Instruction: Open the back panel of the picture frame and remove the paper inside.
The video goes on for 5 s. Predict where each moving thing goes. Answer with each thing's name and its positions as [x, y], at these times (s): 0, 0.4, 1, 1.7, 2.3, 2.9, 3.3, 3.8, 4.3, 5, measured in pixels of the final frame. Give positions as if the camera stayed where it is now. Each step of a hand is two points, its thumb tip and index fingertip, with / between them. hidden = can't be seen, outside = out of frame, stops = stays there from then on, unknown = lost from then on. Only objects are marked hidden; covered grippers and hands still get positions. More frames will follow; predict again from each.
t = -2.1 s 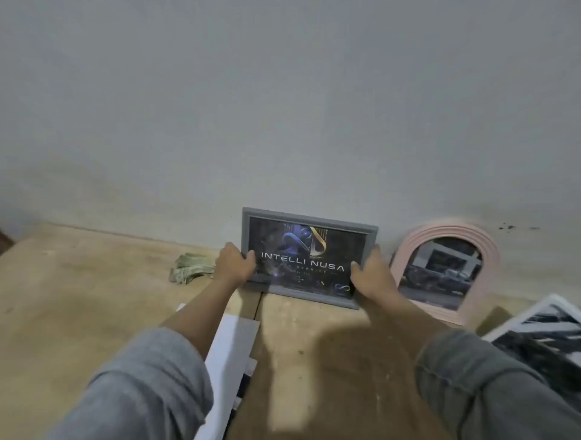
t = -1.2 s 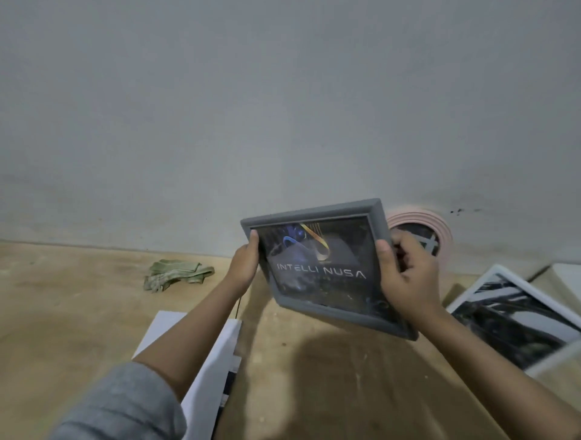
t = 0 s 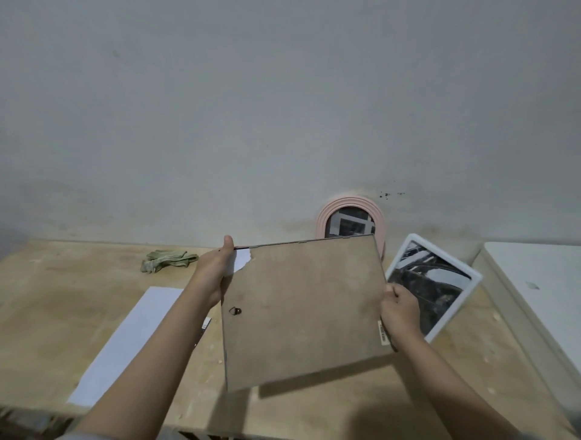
gray rectangular picture frame: [306, 308] [302, 342] [292, 359] [279, 355] stops
brown backing board: [306, 308] [303, 342] [292, 360] [290, 359] [289, 359] [289, 362] [285, 357] [292, 356] [274, 343] [395, 392]
left hand: [228, 232]/[235, 256] [259, 331]/[249, 342] [260, 371]/[236, 350] [253, 407]/[218, 357] [249, 408]/[219, 355] [250, 409]/[217, 358] [249, 404]/[214, 358] [250, 404]/[215, 358] [240, 380]/[214, 354] [358, 394]/[334, 373]
right hand: [391, 287]/[381, 301] [376, 337]/[370, 342] [320, 384]/[367, 348] [238, 346]/[240, 318] [230, 350]/[236, 316] [229, 345]/[237, 320] [224, 349]/[231, 314] [326, 368]/[349, 356] [317, 349]/[346, 340] [447, 415]/[480, 416]

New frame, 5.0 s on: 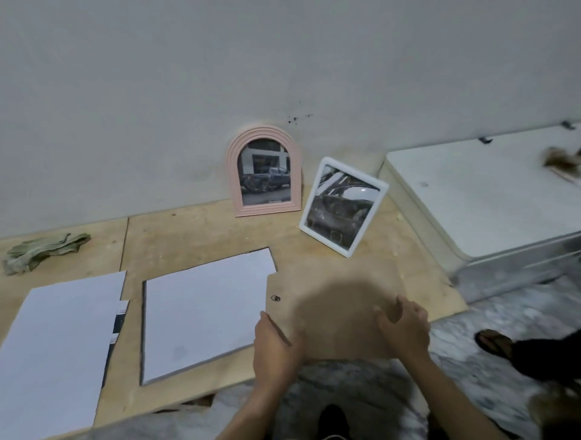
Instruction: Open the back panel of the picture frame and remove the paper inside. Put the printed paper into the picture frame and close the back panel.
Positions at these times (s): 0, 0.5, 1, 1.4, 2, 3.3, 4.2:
brown backing board: [334, 308] [378, 298] [385, 302] [382, 295] stops
paper with dark logo print and white back: [209, 313] [209, 313] [209, 313] [209, 313] [225, 309] [167, 304] outside
left hand: [303, 322]/[278, 310] [368, 325]/[323, 305] [327, 310]/[309, 302] [209, 304]/[181, 299] [187, 310]/[154, 284] [81, 349]/[85, 359] outside
right hand: [376, 309]/[399, 299] [405, 305]/[427, 286] [361, 302]/[365, 288] [267, 298]/[276, 279] [248, 285]/[263, 253] [241, 267]/[230, 265] outside

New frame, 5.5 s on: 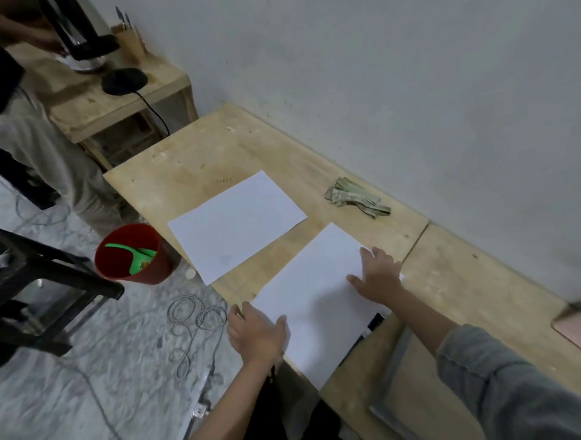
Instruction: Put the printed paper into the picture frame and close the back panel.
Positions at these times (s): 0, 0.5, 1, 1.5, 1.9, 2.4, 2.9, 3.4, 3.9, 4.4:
white paper with blue logo print: [322, 299] [324, 301] [323, 295] [375, 285] [455, 376] [467, 416] [464, 413] stops
left hand: [284, 313]/[246, 303] [286, 316]/[250, 306] [278, 308]/[272, 304] [309, 276]/[308, 268] [408, 323]/[400, 289] [428, 380]/[423, 327] [421, 405]/[430, 331] outside/[473, 370] outside outside
right hand: [347, 276]/[364, 250] [350, 282]/[370, 260] [348, 269]/[376, 245] [456, 274]/[449, 279] [556, 427]/[556, 408] outside outside/[547, 430] outside outside outside

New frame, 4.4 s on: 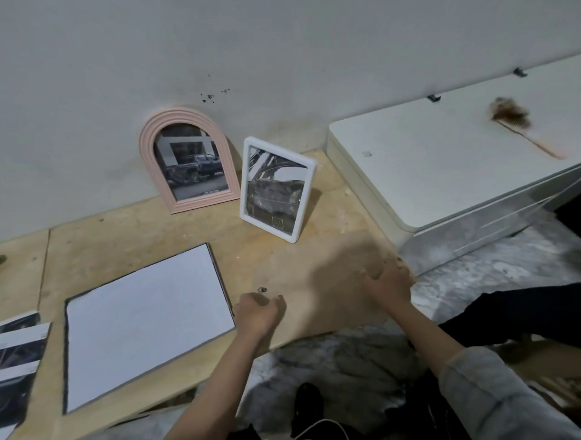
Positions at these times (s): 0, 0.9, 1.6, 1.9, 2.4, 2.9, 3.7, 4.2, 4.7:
brown backing board: [322, 284] [211, 313] [146, 317] [150, 317] stops
left hand: [281, 294]/[268, 303] [150, 336]/[136, 348] [83, 354]/[72, 365] [90, 359]/[75, 357] [104, 374]/[69, 349] [72, 388]/[77, 355] [101, 402]/[60, 354] [97, 408]/[76, 395] [72, 381]/[86, 350]
right hand: [359, 270]/[385, 262] [254, 290]/[279, 271] [182, 301]/[210, 277] [186, 303]/[215, 277] [194, 323]/[205, 282] [224, 317]/[206, 281] [206, 332]/[210, 274] [211, 340]/[202, 281] [205, 341]/[203, 284]

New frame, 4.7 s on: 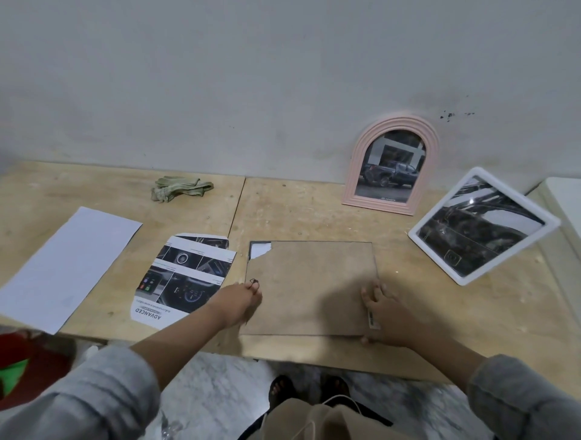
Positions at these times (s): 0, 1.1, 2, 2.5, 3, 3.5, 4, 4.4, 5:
left hand: [245, 308]/[256, 288] [251, 315]/[260, 283] [263, 322]/[266, 283] [302, 290]/[285, 244] [300, 284]/[279, 249] [283, 312]/[253, 294] [281, 316]/[254, 297] [282, 321]/[243, 312] [284, 323]/[244, 314]
right hand: [356, 335]/[364, 283] [337, 318]/[360, 281] [313, 317]/[331, 276] [317, 285]/[338, 245] [320, 282]/[337, 249] [277, 288]/[255, 274] [279, 291]/[256, 273] [283, 299]/[250, 296] [274, 318]/[248, 299]

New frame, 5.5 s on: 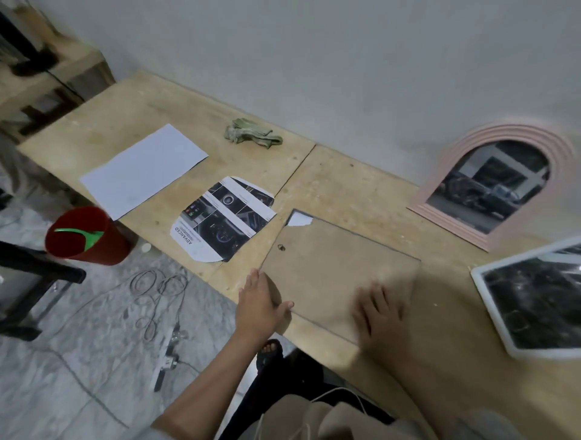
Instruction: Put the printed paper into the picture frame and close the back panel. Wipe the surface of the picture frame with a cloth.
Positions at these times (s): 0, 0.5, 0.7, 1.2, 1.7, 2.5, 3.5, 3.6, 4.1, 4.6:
gray rectangular picture frame: [340, 279] [355, 289] [357, 279] [339, 161] [366, 182] [334, 232] [140, 170] [137, 169] [142, 160] [177, 131]
brown backing board: [340, 279] [355, 289] [357, 279] [345, 170] hidden hidden hidden hidden hidden hidden
white paper with blue logo print: hidden hidden hidden hidden [363, 179] [334, 232] [141, 170] [138, 169] [143, 161] [177, 131]
crumpled green cloth: [251, 133] [251, 133] [251, 133] [251, 133] [251, 133] [251, 133] [245, 129] [248, 132] [236, 105] [258, 120]
left hand: [291, 299]/[262, 274] [282, 271]/[278, 278] [281, 260]/[282, 271] [298, 184]/[300, 172] [372, 225]/[388, 194] [236, 194]/[248, 210] [64, 154]/[86, 176] [62, 153]/[82, 176] [76, 144]/[89, 163] [110, 107]/[119, 134]
right hand: [356, 310]/[359, 293] [391, 312]/[425, 305] [403, 306]/[427, 300] [388, 180]/[382, 176] [424, 152]/[406, 159] [431, 209]/[417, 216] [246, 142]/[248, 127] [250, 145]/[251, 129] [240, 114]/[240, 96] [270, 133]/[260, 109]

